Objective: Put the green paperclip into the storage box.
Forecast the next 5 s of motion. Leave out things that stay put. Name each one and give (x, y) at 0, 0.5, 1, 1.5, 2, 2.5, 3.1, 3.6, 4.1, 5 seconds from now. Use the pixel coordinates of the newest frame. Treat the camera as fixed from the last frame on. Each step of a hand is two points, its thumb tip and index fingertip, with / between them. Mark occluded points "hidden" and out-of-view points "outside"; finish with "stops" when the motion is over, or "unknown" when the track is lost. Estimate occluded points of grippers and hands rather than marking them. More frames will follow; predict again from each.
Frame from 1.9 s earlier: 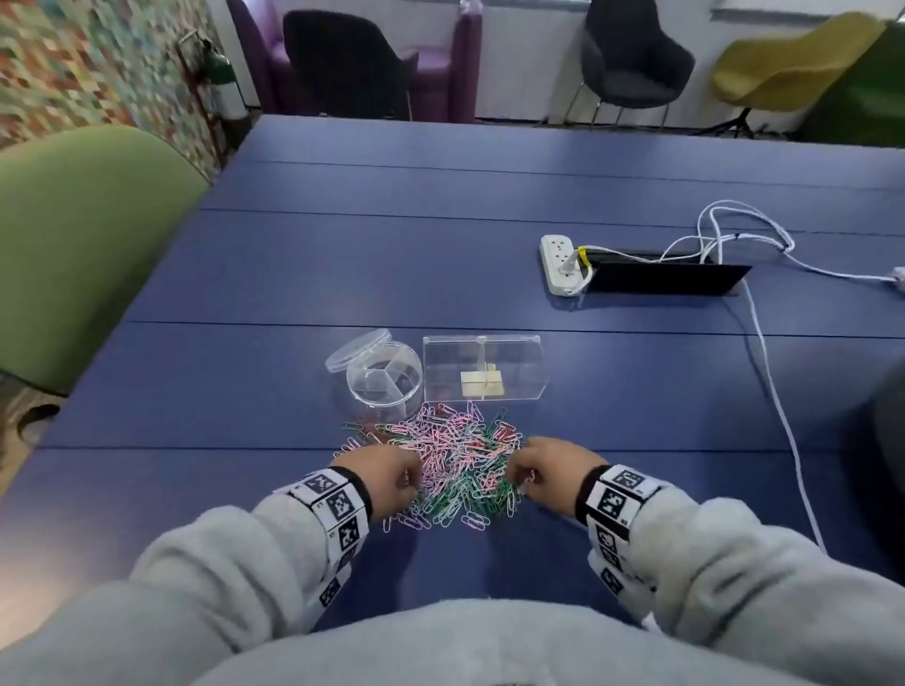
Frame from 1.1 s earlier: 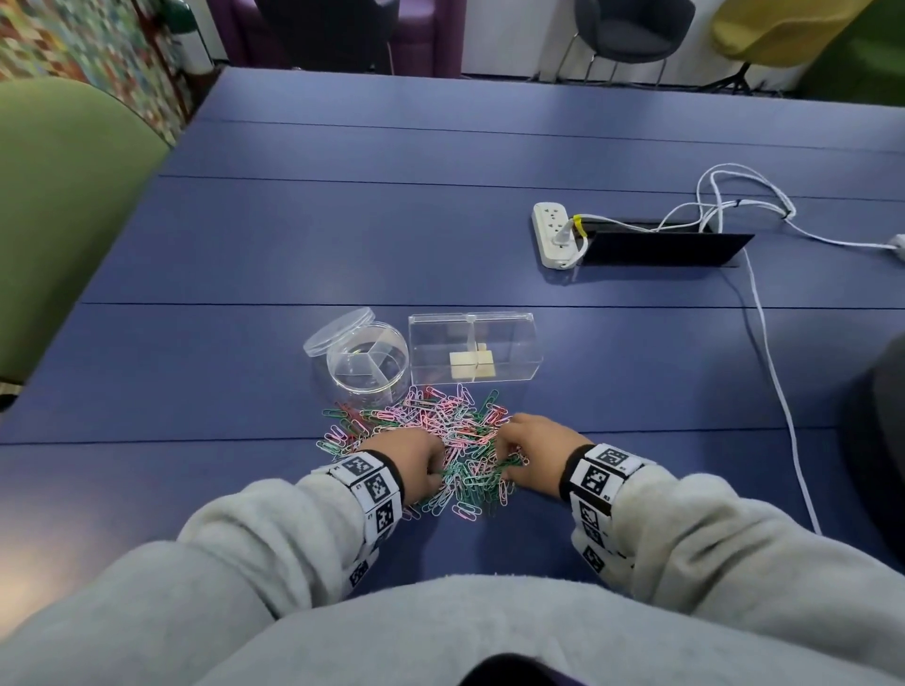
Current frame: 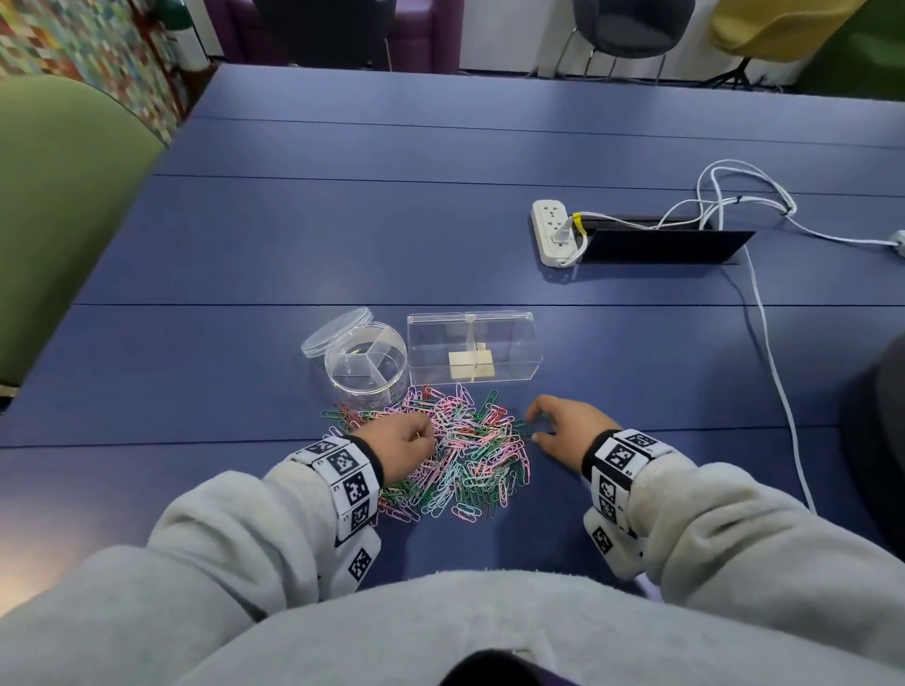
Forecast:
bunch of green paperclips: hidden hidden hidden (560, 425) (553, 423) (546, 421) (553, 420) (560, 419) (553, 432) (532, 475)
left hand: (431, 436)/(431, 448) (471, 428)/(471, 423) (488, 430)/(486, 426) (467, 413)/(464, 411) (430, 417)/(437, 428) (495, 441)/(492, 440) (492, 443)/(490, 440) (471, 413)/(469, 418) (436, 401)/(453, 414) (428, 498)/(426, 496)
right hand: (535, 431)/(529, 419) (537, 433)/(534, 433) (522, 430)/(522, 422) (548, 431)/(554, 431) (557, 440)/(547, 439) (524, 433)/(530, 429) (516, 437)/(521, 437) (544, 430)/(552, 431) (563, 451)/(540, 433) (508, 486)/(511, 485)

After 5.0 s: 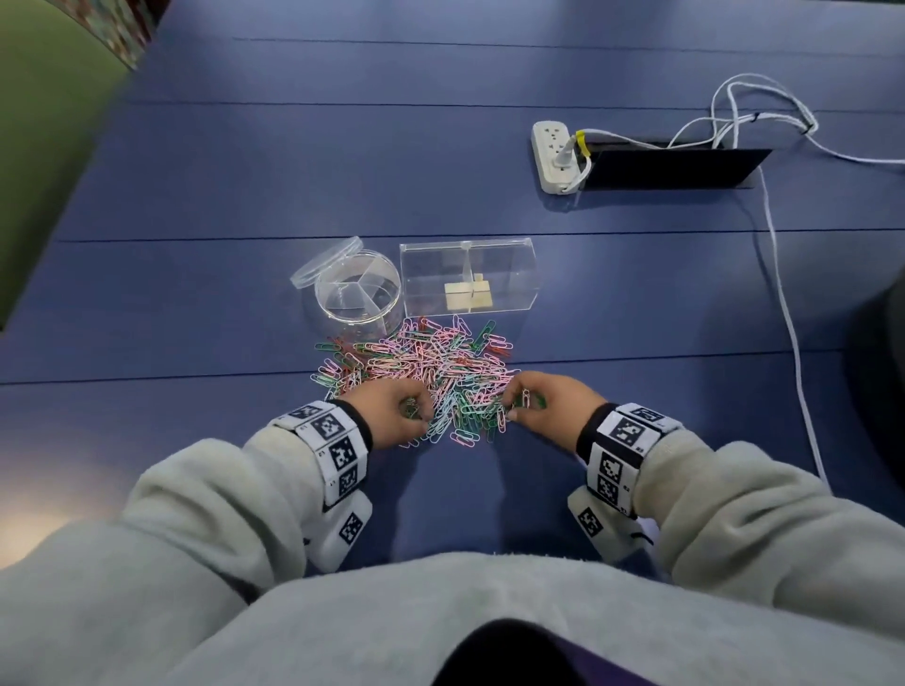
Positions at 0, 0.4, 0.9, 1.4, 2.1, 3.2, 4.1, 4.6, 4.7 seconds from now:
bunch of green paperclips: (530, 400) (508, 400) (533, 388) (541, 380) (552, 382) (527, 387) (525, 379) stops
bunch of green paperclips: (410, 407) (422, 409) (416, 401) (409, 409) (391, 404) (385, 368) (398, 362) (405, 359) (408, 358)
left hand: (426, 424)/(424, 422) (433, 426)/(435, 412) (434, 418)/(429, 414) (425, 425)/(423, 410) (414, 418)/(402, 413) (416, 367)/(399, 376) (403, 360)/(397, 372) (386, 368)/(421, 355) (390, 373)/(418, 363)
right hand: (506, 412)/(509, 410) (503, 405)/(493, 399) (514, 398)/(518, 398) (527, 380)/(529, 389) (531, 381)/(534, 397) (495, 390)/(499, 397) (481, 415)/(487, 419) (512, 388)/(507, 387) (513, 390)/(511, 385)

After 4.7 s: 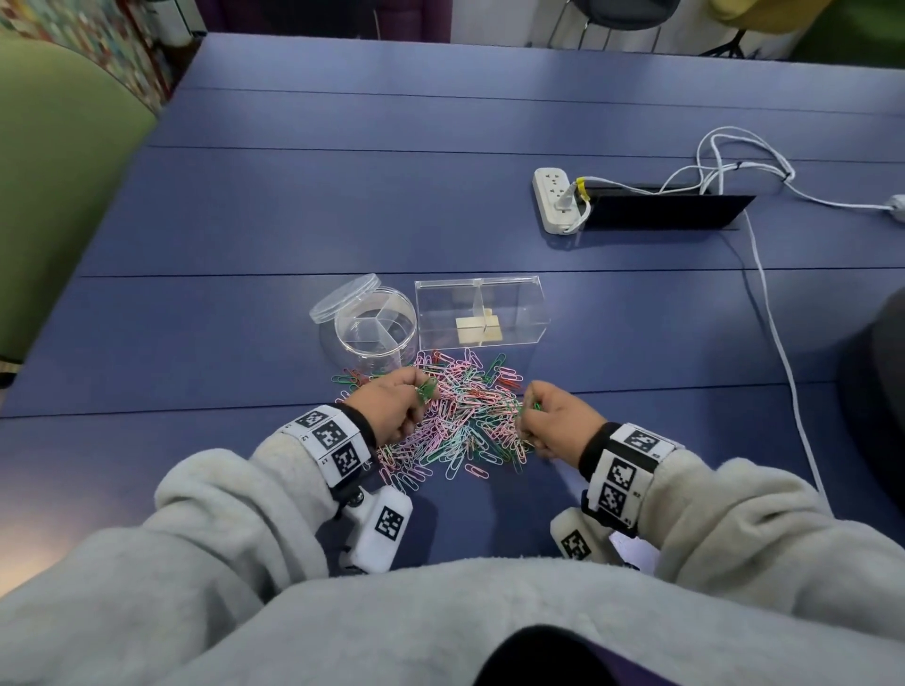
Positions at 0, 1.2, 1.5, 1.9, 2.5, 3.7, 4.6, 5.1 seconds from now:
bunch of green paperclips: (536, 406) (545, 432) (547, 438) (538, 440) (539, 438) (564, 418) (536, 448) (542, 440)
bunch of green paperclips: (426, 390) (475, 436) (474, 436) (470, 426) hidden (457, 397) (496, 441) (492, 432)
left hand: (407, 405)/(435, 395) (487, 450)/(493, 437) (473, 443)/(485, 442) (483, 432)/(485, 430) (497, 458)/(482, 449) (463, 415)/(474, 403) (503, 456)/(511, 443) (501, 447)/(499, 444)
right hand: (526, 421)/(525, 417) (524, 421)/(514, 429) (533, 447)/(536, 439) (525, 451)/(524, 440) (525, 447)/(523, 437) (563, 428)/(557, 427) (513, 470)/(526, 457) (523, 453)/(531, 456)

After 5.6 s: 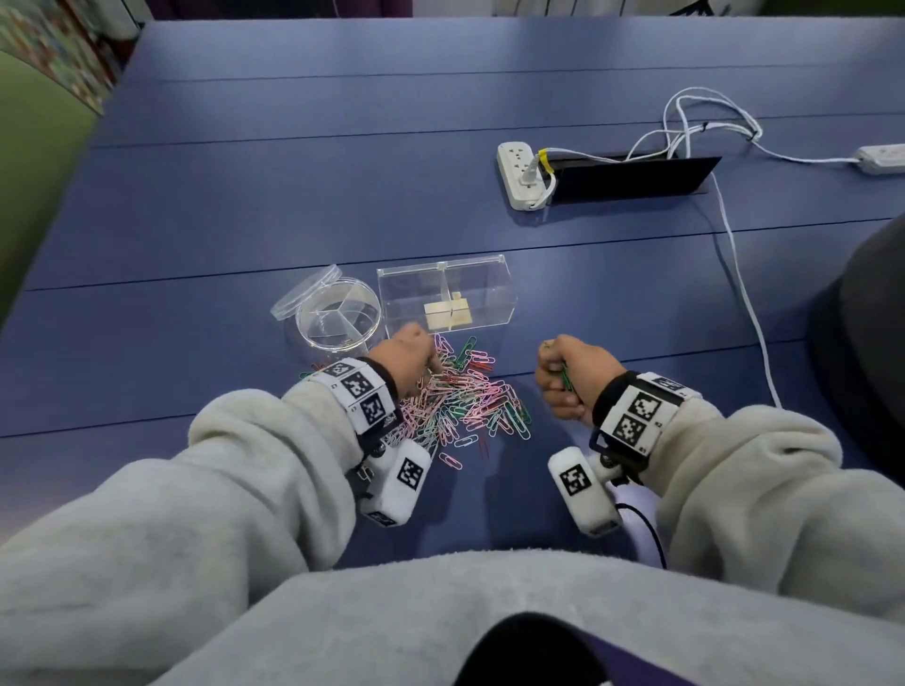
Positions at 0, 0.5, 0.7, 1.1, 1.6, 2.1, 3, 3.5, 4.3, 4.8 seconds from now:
bunch of green paperclips: (566, 378) (540, 310) (526, 288) (504, 272) (481, 312) stops
bunch of green paperclips: (445, 359) (422, 294) (439, 276) (451, 271) (446, 281) (446, 286) (467, 302) stops
pink paperclip: hidden hidden hidden hidden (461, 269) (465, 266) (517, 374) stops
left hand: (425, 345)/(435, 351) (437, 277)/(437, 278) (446, 252)/(454, 254) (457, 258)/(469, 242) (453, 265)/(464, 249) (452, 267)/(463, 253) (469, 271)/(480, 266) (444, 400)/(443, 391) (453, 416)/(460, 409) (445, 390)/(444, 388)
right hand: (546, 359)/(557, 363) (516, 296)/(518, 304) (506, 277)/(509, 279) (492, 265)/(487, 266) (471, 267)/(473, 257) (473, 269)/(478, 267) (528, 371)/(529, 368) (523, 414)/(531, 408) (538, 405)/(532, 401) (522, 406)/(534, 415)

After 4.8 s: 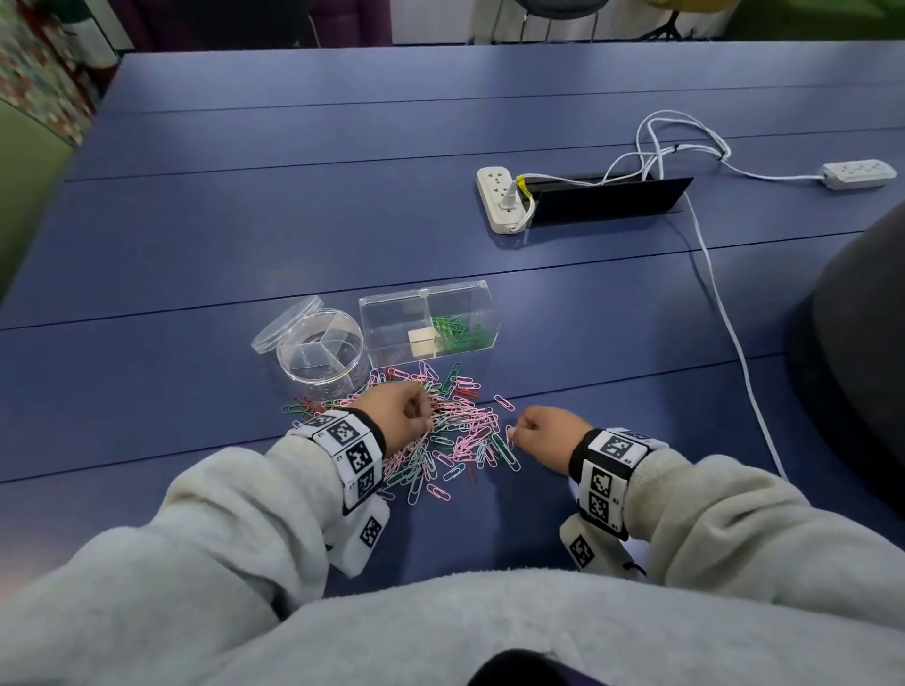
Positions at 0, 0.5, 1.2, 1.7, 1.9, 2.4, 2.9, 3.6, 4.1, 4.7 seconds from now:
large light blue paperclip: (509, 457) (525, 455) (533, 453) (540, 452) (540, 452) (540, 452) (540, 452) (540, 452) (540, 452) hidden
left hand: (431, 419)/(429, 418) (443, 444)/(442, 440) (443, 444)/(442, 435) (452, 446)/(450, 439) (450, 442)/(450, 441) (433, 402)/(431, 401) (414, 394)/(408, 403) (454, 376)/(444, 367) (443, 376)/(442, 387) (349, 393)/(381, 401)
right hand: (509, 432)/(521, 441) (526, 451)/(535, 451) (512, 461)/(516, 458) (536, 411)/(546, 423) (520, 402)/(538, 431) (496, 428)/(503, 429) (496, 441)/(501, 442) (578, 426)/(552, 419) (570, 431)/(562, 431) (464, 422)/(461, 422)

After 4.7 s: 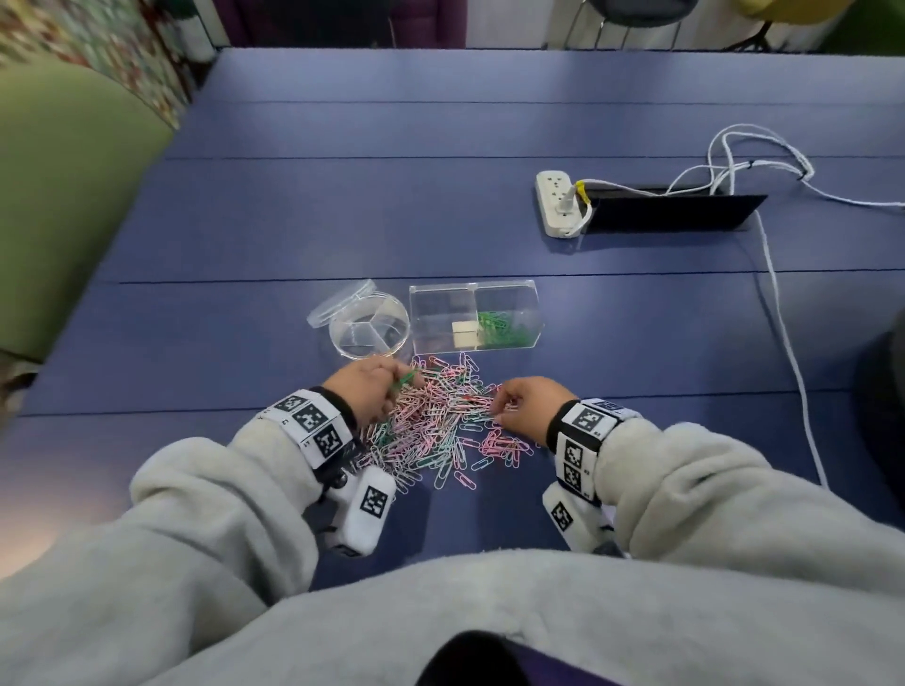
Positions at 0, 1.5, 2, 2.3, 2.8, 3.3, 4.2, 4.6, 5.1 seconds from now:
small bunch of green paperclips: (403, 380) hidden hidden hidden hidden hidden (343, 406) (380, 408) (388, 411)
left hand: (391, 373)/(420, 385) (456, 398)/(453, 401) (423, 399)/(425, 381) (471, 403)/(461, 400) (463, 398)/(456, 401) (426, 369)/(420, 374) (363, 419)/(360, 416) (378, 413)/(397, 414) (390, 422)/(399, 418)
right hand: (497, 416)/(494, 416) (497, 397)/(495, 399) (489, 401)/(490, 397) (494, 405)/(509, 403) (494, 401)/(490, 396) (496, 400)/(497, 403) (447, 410)/(470, 419) (452, 410)/(440, 418) (454, 429)/(453, 422)

